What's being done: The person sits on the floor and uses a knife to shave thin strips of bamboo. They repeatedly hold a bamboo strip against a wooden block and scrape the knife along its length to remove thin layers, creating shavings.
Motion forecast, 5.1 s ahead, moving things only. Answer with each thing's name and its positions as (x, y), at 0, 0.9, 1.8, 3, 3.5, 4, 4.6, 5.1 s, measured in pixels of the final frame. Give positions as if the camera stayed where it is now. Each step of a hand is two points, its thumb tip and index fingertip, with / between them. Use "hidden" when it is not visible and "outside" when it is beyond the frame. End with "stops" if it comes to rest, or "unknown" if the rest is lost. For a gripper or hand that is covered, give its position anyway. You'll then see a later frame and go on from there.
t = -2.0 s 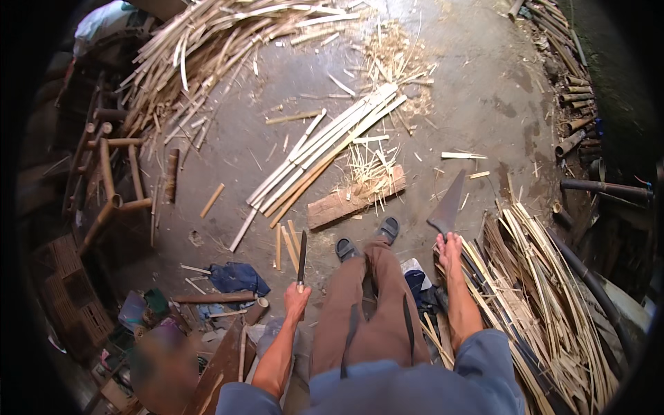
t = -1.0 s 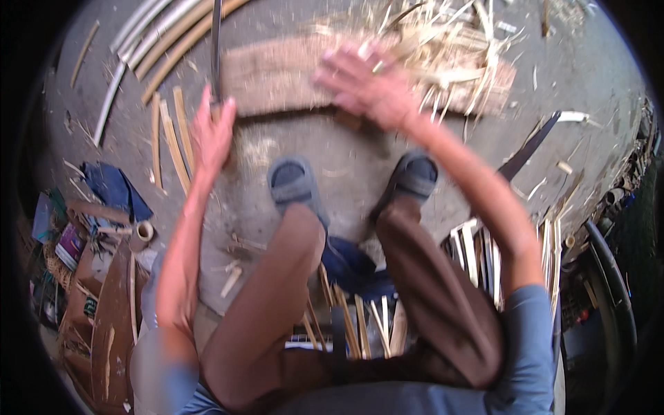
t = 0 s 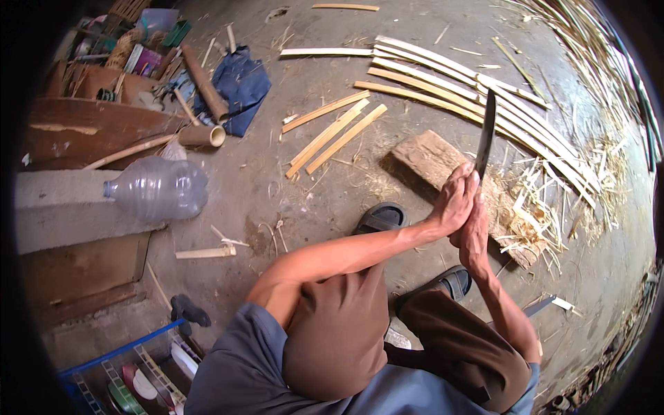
long knife with wooden handle: (486, 140) (538, 256) (467, 249) (451, 200) (467, 218) (435, 198) (423, 193) (456, 205)
short flat bamboo strip: (348, 138) (348, 138) (413, 126) (465, 198) (426, 186) (413, 178) (419, 183) (457, 180)
left hand: (475, 175)/(472, 176) (389, 145)/(379, 129) (431, 127)/(434, 121) (445, 172)/(444, 151) (432, 201)/(435, 196) (360, 176)/(362, 164) (388, 160)/(381, 135) (463, 164)/(467, 147)
right hand: (475, 197)/(455, 204) (508, 272)/(504, 276) (452, 263)/(461, 256) (445, 227)/(440, 228) (457, 250)/(455, 252) (431, 239)/(434, 243) (422, 236)/(424, 239) (449, 241)/(442, 245)

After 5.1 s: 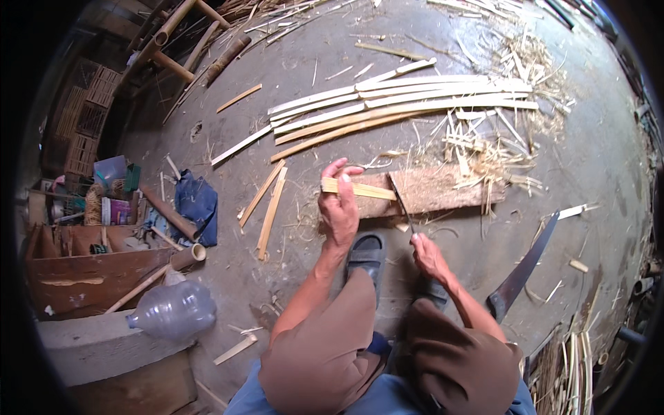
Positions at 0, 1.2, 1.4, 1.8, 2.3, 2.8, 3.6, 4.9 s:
long knife with wooden handle: (402, 204) (438, 146) (438, 144) (459, 165) (430, 173) (431, 176) (427, 165) (455, 170)
short flat bamboo strip: (359, 190) (423, 202) (399, 186) (411, 189) (420, 195) (423, 195) (415, 199) (443, 198)
left hand: (345, 176)/(344, 161) (422, 205)/(423, 192) (405, 196)/(405, 186) (402, 184)/(412, 198) (410, 187)/(421, 198) (413, 189)/(417, 201) (376, 30)/outside (471, 171)/(463, 163)
right hand: (412, 238)/(412, 244) (431, 201)/(442, 182) (432, 216)/(452, 171) (456, 224)/(464, 186) (447, 220)/(425, 207) (448, 221)/(427, 209) (442, 228)/(439, 199) (457, 207)/(455, 192)

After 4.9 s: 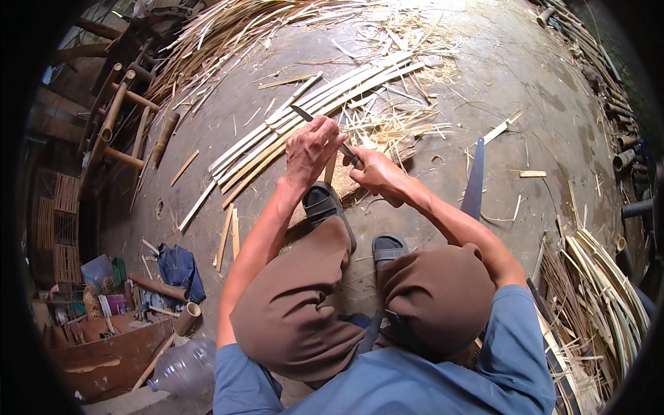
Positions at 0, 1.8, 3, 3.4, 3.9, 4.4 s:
long knife with wooden handle: (338, 143) (340, 173) (307, 204) (292, 217) (277, 213) (345, 207)
short flat bamboo strip: (331, 166) (333, 158) (293, 199) (291, 199) (288, 196) (269, 195)
left hand: (343, 136)/(334, 133) (339, 126)/(335, 128) (270, 203)/(267, 203) (273, 213)/(269, 210) (284, 199)/(277, 200) (221, 211)/(226, 212)
right hand: (353, 171)/(349, 160) (352, 191)/(350, 187) (329, 236)/(334, 228) (321, 240)/(325, 237) (334, 233)/(334, 227) (362, 235)/(369, 237)

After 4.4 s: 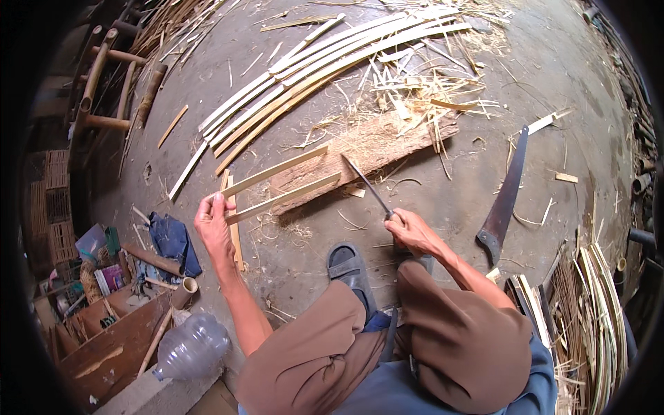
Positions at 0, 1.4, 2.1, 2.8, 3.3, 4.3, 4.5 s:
long knife with wooden handle: (368, 185) (346, 172) (310, 197) (313, 198) (322, 202) (437, 122) (424, 132)
short flat bamboo strip: (275, 170) (302, 184) (300, 190) (304, 188) (320, 178) (228, 295) (225, 295)
pale split bamboo strip: (284, 197) (270, 212) stops
left hand: (215, 195)/(221, 194) (252, 197)/(266, 196) (253, 197)/(271, 192) (318, 204)/(319, 186) (317, 216)/(310, 215) (253, 297)/(255, 301) (250, 287)/(245, 293)
right hand: (387, 223)/(393, 223) (364, 211)/(370, 209) (344, 222)/(351, 220) (369, 206)/(371, 195) (379, 201)/(376, 197) (442, 170)/(440, 162) (434, 181)/(432, 171)

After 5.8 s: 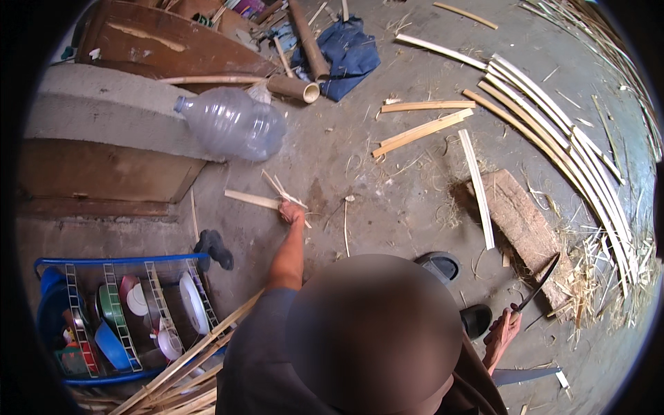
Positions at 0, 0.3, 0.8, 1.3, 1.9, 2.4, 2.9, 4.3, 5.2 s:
long knife with wooden handle: (538, 283) (540, 286) (538, 285) (538, 285) (527, 282) (537, 280) (600, 282) (600, 281) (607, 281)
short flat bamboo strip: (282, 191) (282, 183) (374, 129) (361, 143) (377, 161) (385, 178) stops
pale split bamboo strip: (478, 188) (478, 188) (478, 188) (478, 188) (478, 188) (501, 177) (574, 251) (567, 280) (574, 287)
left hand: (292, 203)/(288, 200) (294, 208)/(285, 199) (391, 153)/(383, 145) (374, 158)/(370, 156) (382, 166)/(373, 160) (499, 122)/(500, 126) (575, 234)/(568, 253) (573, 272)/(563, 282) (581, 278)/(564, 286)
right hand: (508, 309)/(511, 304) (510, 309)/(514, 305) (507, 308)/(510, 304) (507, 308)/(509, 304) (500, 309)/(503, 306) (504, 303)/(503, 302) (549, 324)/(584, 302) (573, 325)/(576, 297) (568, 326)/(580, 302)

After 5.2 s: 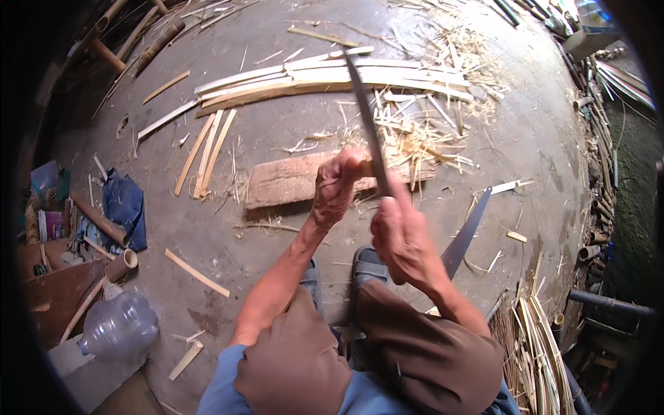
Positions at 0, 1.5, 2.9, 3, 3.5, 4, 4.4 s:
long knife with wooden handle: (370, 130) (359, 139) (323, 160) (324, 161) (337, 158) (342, 165) (336, 167)
pale split bamboo strip: (366, 167) (364, 159) (368, 184) (369, 185) (366, 186) (354, 185) (339, 183)
left hand: (355, 159)/(359, 177) (340, 157)/(348, 173) (341, 171)/(330, 189) (345, 172)/(334, 188) (341, 179)/(339, 187) (322, 186)/(332, 180) (299, 195)/(312, 186)
right hand: (382, 198)/(376, 170) (380, 187)/(386, 159) (338, 217)/(342, 209) (340, 215)/(344, 208) (349, 209)/(350, 206) (350, 208)/(351, 208) (346, 205)/(347, 206)

